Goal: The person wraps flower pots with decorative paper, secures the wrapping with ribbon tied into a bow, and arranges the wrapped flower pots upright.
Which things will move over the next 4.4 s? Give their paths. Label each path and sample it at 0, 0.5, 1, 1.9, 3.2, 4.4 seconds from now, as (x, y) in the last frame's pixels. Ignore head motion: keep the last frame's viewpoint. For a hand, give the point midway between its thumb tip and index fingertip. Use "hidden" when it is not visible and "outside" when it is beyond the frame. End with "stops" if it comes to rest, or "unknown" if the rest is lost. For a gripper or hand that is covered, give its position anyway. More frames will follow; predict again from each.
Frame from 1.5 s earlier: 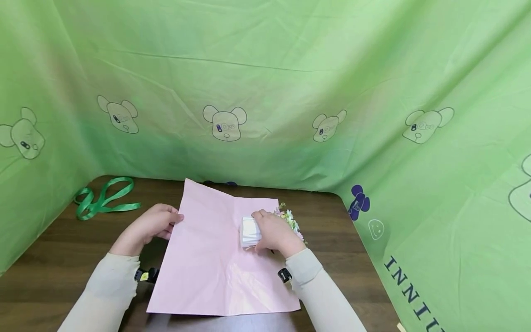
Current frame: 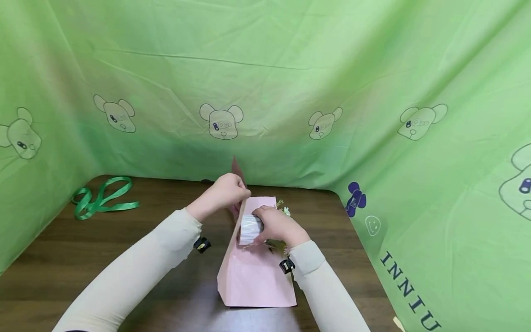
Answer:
pink wrapping paper: (236, 251) (248, 246) (250, 246) (257, 246) stops
small white pot of flowers: (263, 229) (273, 233) (276, 235) (289, 235) (289, 238) (286, 222)
left hand: (249, 197) (270, 207) (277, 211) (276, 215) (262, 221) (260, 218)
right hand: (258, 232) (266, 225) (267, 220) (277, 209) (283, 217) (258, 230)

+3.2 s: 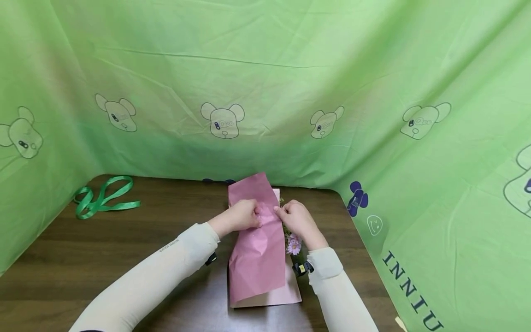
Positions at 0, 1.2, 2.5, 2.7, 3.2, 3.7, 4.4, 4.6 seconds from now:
small white pot of flowers: (290, 238) (287, 221) (289, 219) (289, 219) (289, 217) (288, 214) stops
left hand: (263, 220) (261, 217) (238, 190) (235, 194) (239, 250) (240, 268) (248, 239) (254, 222)
right hand: (285, 217) (259, 229) stops

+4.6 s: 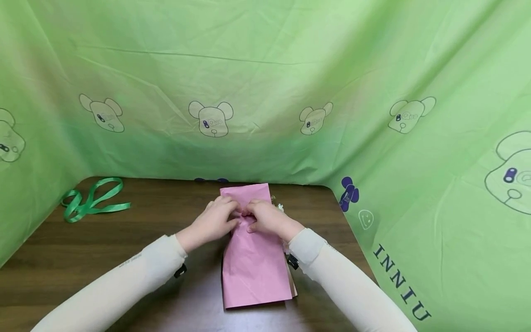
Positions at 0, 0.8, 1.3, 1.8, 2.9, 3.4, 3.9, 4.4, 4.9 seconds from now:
pink wrapping paper: (252, 245) (251, 237) (246, 229) (242, 224) (235, 225) (236, 232) stops
small white pot of flowers: (278, 210) (273, 204) (258, 196) (248, 193) (237, 192) (240, 197) (243, 197) stops
left hand: (245, 220) (245, 227) (239, 226) (236, 229) (234, 228) (237, 234) (242, 233) stops
right hand: (249, 224) (256, 225) (250, 224) (243, 222) (238, 222) (241, 227) (243, 228) stops

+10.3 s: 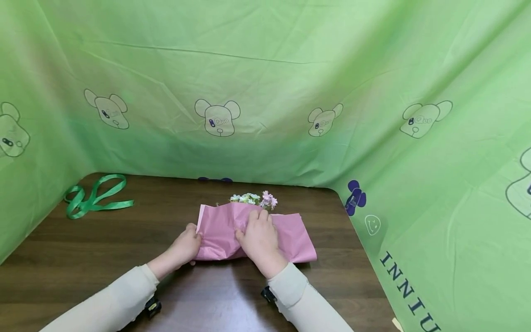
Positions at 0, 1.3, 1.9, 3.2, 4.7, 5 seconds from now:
left hand: (204, 235) (207, 234) (211, 225) (222, 221) (206, 234) (207, 231)

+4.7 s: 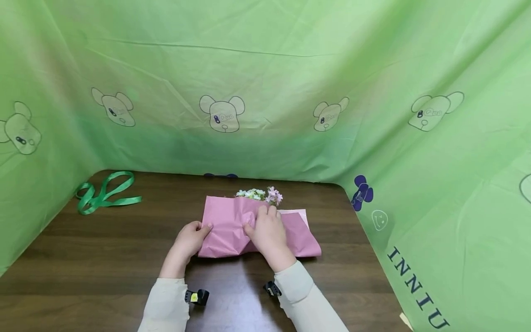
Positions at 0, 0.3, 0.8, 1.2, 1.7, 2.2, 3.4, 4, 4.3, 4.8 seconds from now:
small white pot of flowers: (259, 196) (261, 196) (260, 196) (263, 196) (261, 196) (259, 196) (250, 195) (247, 195) stops
left hand: (212, 230) (214, 227) (214, 223) (216, 215) (211, 219) (210, 219) (223, 214) (229, 213) (227, 213) (233, 213)

